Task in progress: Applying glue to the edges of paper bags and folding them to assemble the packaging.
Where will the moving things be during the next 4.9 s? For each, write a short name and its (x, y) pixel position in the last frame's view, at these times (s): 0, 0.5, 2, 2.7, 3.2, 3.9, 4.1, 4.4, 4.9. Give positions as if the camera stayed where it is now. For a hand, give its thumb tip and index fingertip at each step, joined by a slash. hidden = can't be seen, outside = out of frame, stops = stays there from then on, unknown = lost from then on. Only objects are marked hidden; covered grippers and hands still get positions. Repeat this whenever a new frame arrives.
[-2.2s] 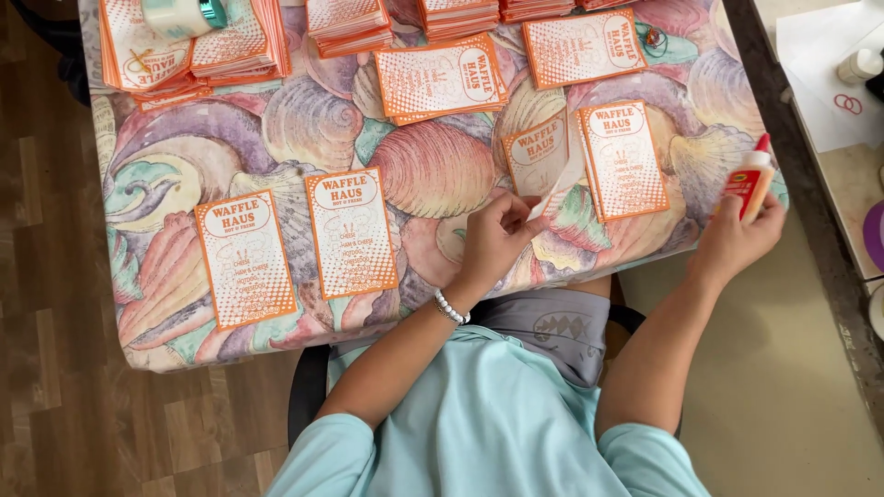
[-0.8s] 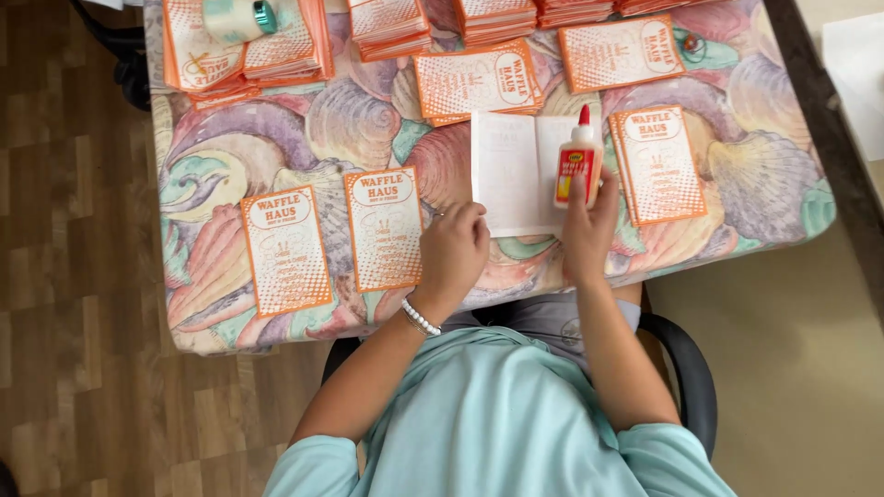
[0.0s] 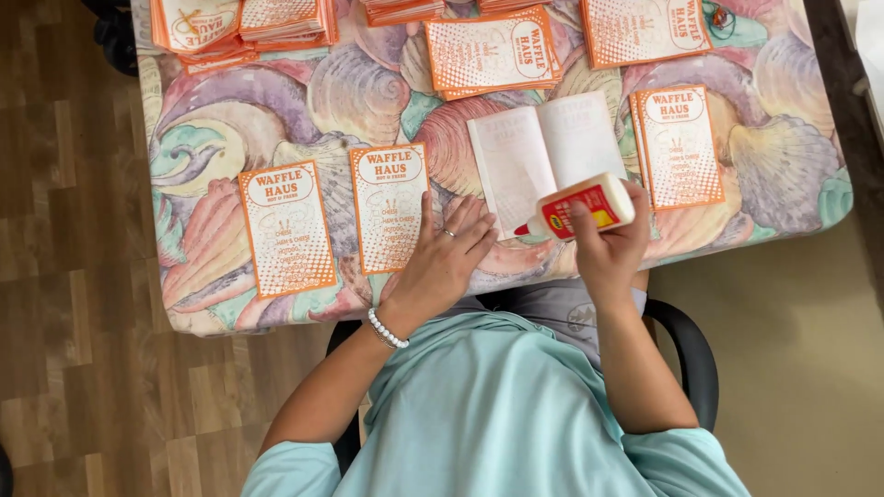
white glue bottle with red tip: (581, 208) (541, 215) (608, 203) (666, 189) (695, 185) (541, 203) (523, 198) (505, 169) (477, 112)
orange and white Waffle Haus paper bag: (547, 162) (547, 164) (544, 166) (545, 164) (545, 165) (536, 162) (529, 156) (521, 154) (511, 167)
right hand: (579, 207)/(610, 188) (533, 214)/(562, 189) (616, 195)/(645, 182) (675, 175)/(696, 175) (709, 172)/(730, 176) (554, 197)/(575, 178) (538, 193)/(561, 171) (527, 163)/(549, 141) (500, 101)/(523, 92)

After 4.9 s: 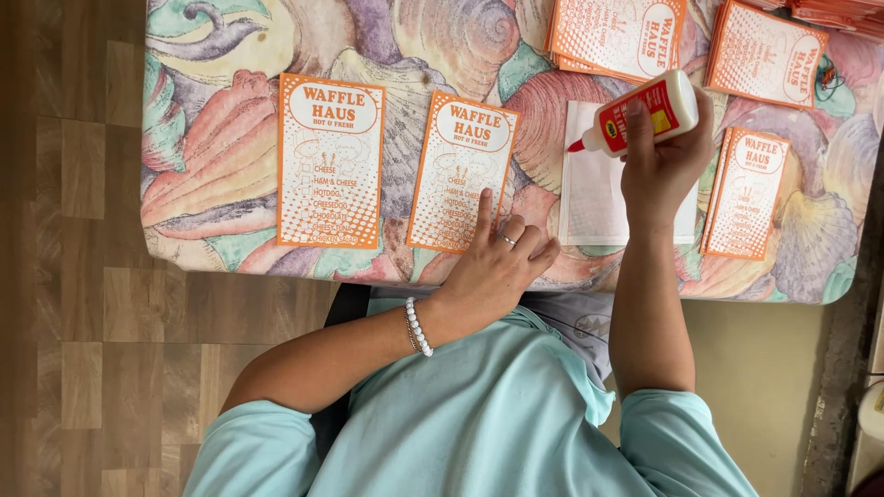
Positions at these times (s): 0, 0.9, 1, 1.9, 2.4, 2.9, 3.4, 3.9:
white glue bottle with red tip: (639, 116) (840, 205) (844, 248) (862, 282) stops
orange and white Waffle Haus paper bag: (610, 177) (636, 179) (629, 179) (669, 228) (674, 303) (719, 298) (725, 300) (715, 312)
left hand: (526, 264)/(552, 242) (613, 154)/(649, 131) (625, 143)/(684, 109) (621, 184)/(634, 191) (625, 217)/(716, 162) (712, 300)/(729, 264) (744, 309)/(754, 247) (744, 278)/(737, 268)
right hand: (637, 101)/(661, 98) (854, 213)/(854, 218) (849, 255)/(874, 260) (868, 302)/(860, 305) (803, 300)/(779, 199) (704, 301)/(871, 219) (744, 305)/outside (779, 298)/outside

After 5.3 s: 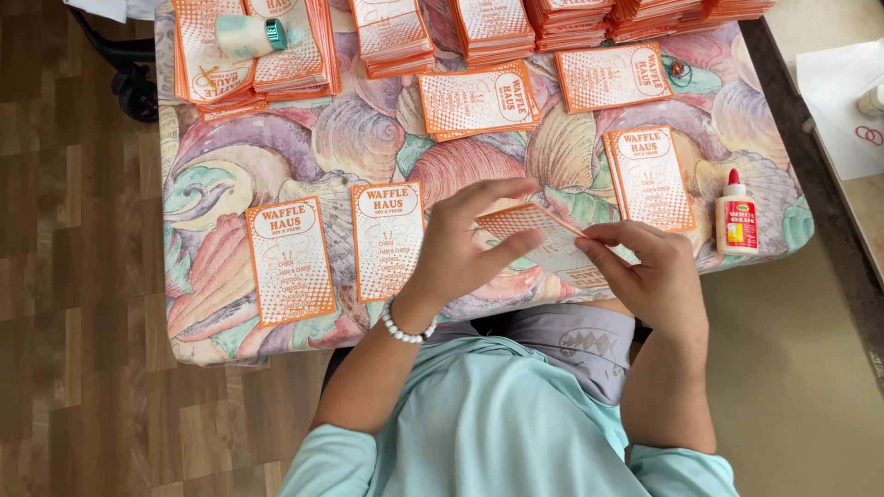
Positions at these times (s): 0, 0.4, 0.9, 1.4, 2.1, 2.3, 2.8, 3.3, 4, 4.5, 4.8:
orange and white Waffle Haus paper bag: (544, 244) (570, 253) (572, 263) (567, 260) (540, 249) (541, 236) (556, 220) (568, 228) (588, 241) (582, 211) (505, 212)
left hand: (544, 236)/(535, 183) (520, 215)/(526, 209) (509, 228)/(510, 225) (499, 229)/(499, 227) (485, 215)/(488, 216) (471, 205)/(476, 210) (481, 202)/(486, 207) (556, 220)/(554, 185) (576, 223)/(580, 220) (545, 197)/(540, 183) (464, 196)/(465, 197)
right hand: (583, 242)/(586, 238) (637, 243)/(672, 218) (637, 241)/(671, 211) (644, 231)/(672, 202) (625, 216)/(645, 172) (759, 219)/(791, 182) (616, 221)/(611, 219) (598, 226)/(605, 224) (596, 214)/(690, 140) (608, 225)/(624, 227) (636, 204)/(657, 182)

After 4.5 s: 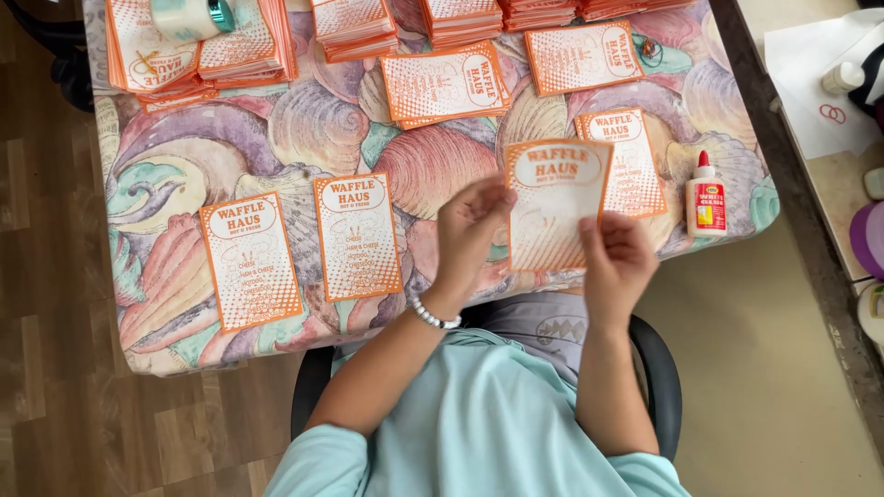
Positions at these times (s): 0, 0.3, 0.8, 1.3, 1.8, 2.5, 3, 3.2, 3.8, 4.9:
white glue bottle with red tip: (706, 202) (706, 202) (706, 202) (706, 202) (706, 202) (706, 202) (706, 202) (706, 202) (704, 202) (502, 246)
orange and white Waffle Haus paper bag: (555, 204) (477, 207) (475, 192) (665, 147) (634, 167) stops
orange and white Waffle Haus paper bag: (356, 236) (356, 236) (356, 236) (356, 236) (353, 232) (485, 204) (506, 201) (507, 178) (514, 197) (504, 194)
left hand: (516, 191)/(511, 176) (434, 192)/(435, 193) (432, 187)/(436, 188) (385, 249)/(385, 225) (367, 295)/(370, 288) (488, 252)/(487, 250) (505, 245)/(505, 241) (461, 233)/(440, 199) (464, 281)/(457, 247) (466, 314)/(464, 270)
right hand: (582, 217)/(597, 218) (609, 194)/(630, 172) (516, 232)/(530, 206) (716, 198)/(727, 192) (612, 210)/(631, 198) (533, 240)/(552, 207) (535, 241)/(561, 208) (568, 232)/(588, 203) (701, 235)/(723, 190) (518, 257)/(544, 224)

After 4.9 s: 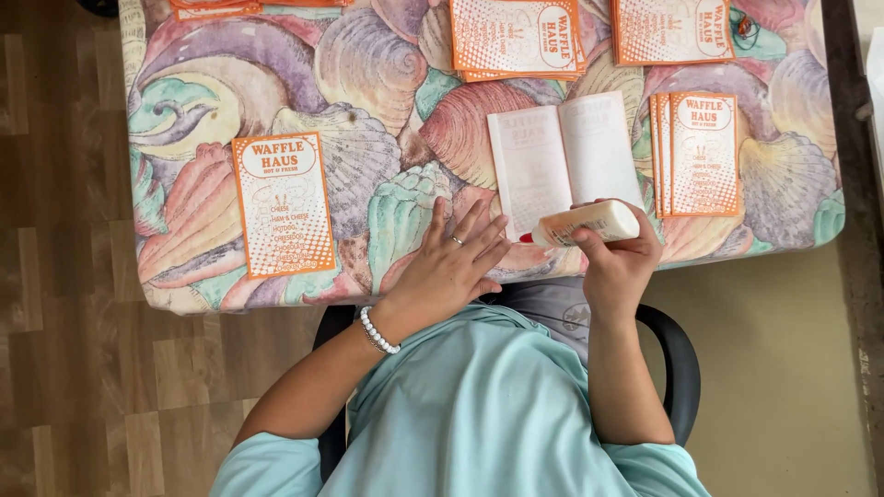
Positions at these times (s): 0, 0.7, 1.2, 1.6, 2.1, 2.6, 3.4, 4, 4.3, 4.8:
white glue bottle with red tip: (583, 225) (557, 217) (565, 216) (595, 217) (578, 219) (640, 212) (707, 208) (643, 219) (550, 209) (529, 157)
orange and white Waffle Haus paper bag: (566, 166) (562, 164) (564, 164) (563, 165) (564, 166) (564, 167) (565, 168) (562, 169) (558, 165) (548, 153)
left hand: (506, 289)/(508, 242) (500, 298)/(508, 242) (494, 301)/(510, 242) (492, 303)/(508, 246) (492, 303)/(509, 245) (491, 305)/(510, 243) (490, 304)/(507, 246) (491, 303)/(506, 245) (484, 296)/(502, 244) (484, 293)/(500, 243)
right hand: (572, 237)/(603, 205) (547, 231)/(586, 207) (556, 225)/(594, 207) (592, 221)/(629, 206) (571, 224)/(606, 210) (639, 207)/(682, 203) (713, 198)/(746, 207) (650, 220)/(687, 215) (553, 210)/(586, 193) (544, 159)/(571, 142)

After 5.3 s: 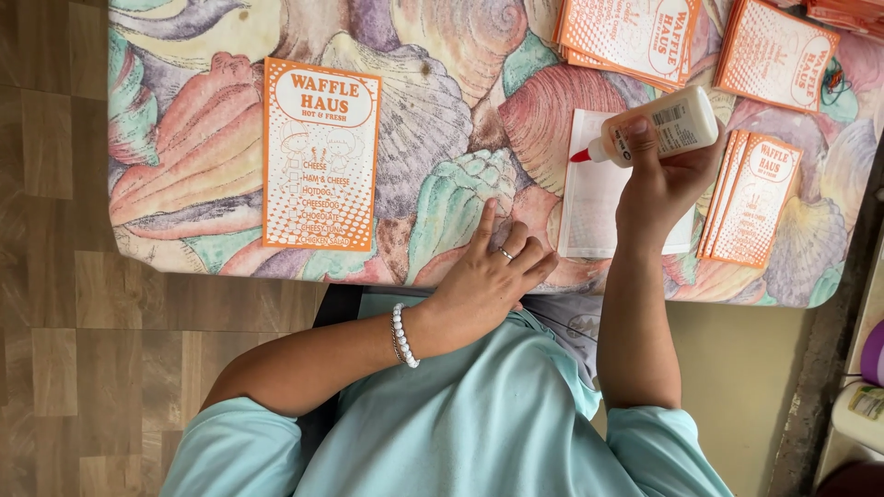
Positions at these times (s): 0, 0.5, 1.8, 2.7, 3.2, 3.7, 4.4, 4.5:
white glue bottle with red tip: (655, 130) (662, 76) (806, 282) outside stops
orange and white Waffle Haus paper bag: (608, 186) (610, 188) (622, 204) (617, 283) (728, 319) (692, 325) (683, 320) (682, 322)
left hand: (517, 302)/(550, 256) (522, 279)/(552, 251) (618, 139)/(690, 115) (586, 224)/(616, 247) (754, 316)/(768, 308) (703, 275)/(706, 262) (679, 278)/(681, 274) (679, 280)/(679, 280)
right hand: (638, 120)/(678, 108) (647, 64)/(684, 66) (807, 289)/(803, 292) (639, 263)/(714, 193) (703, 309)/(882, 253) (742, 309)/outside (736, 299)/outside (737, 299)/outside

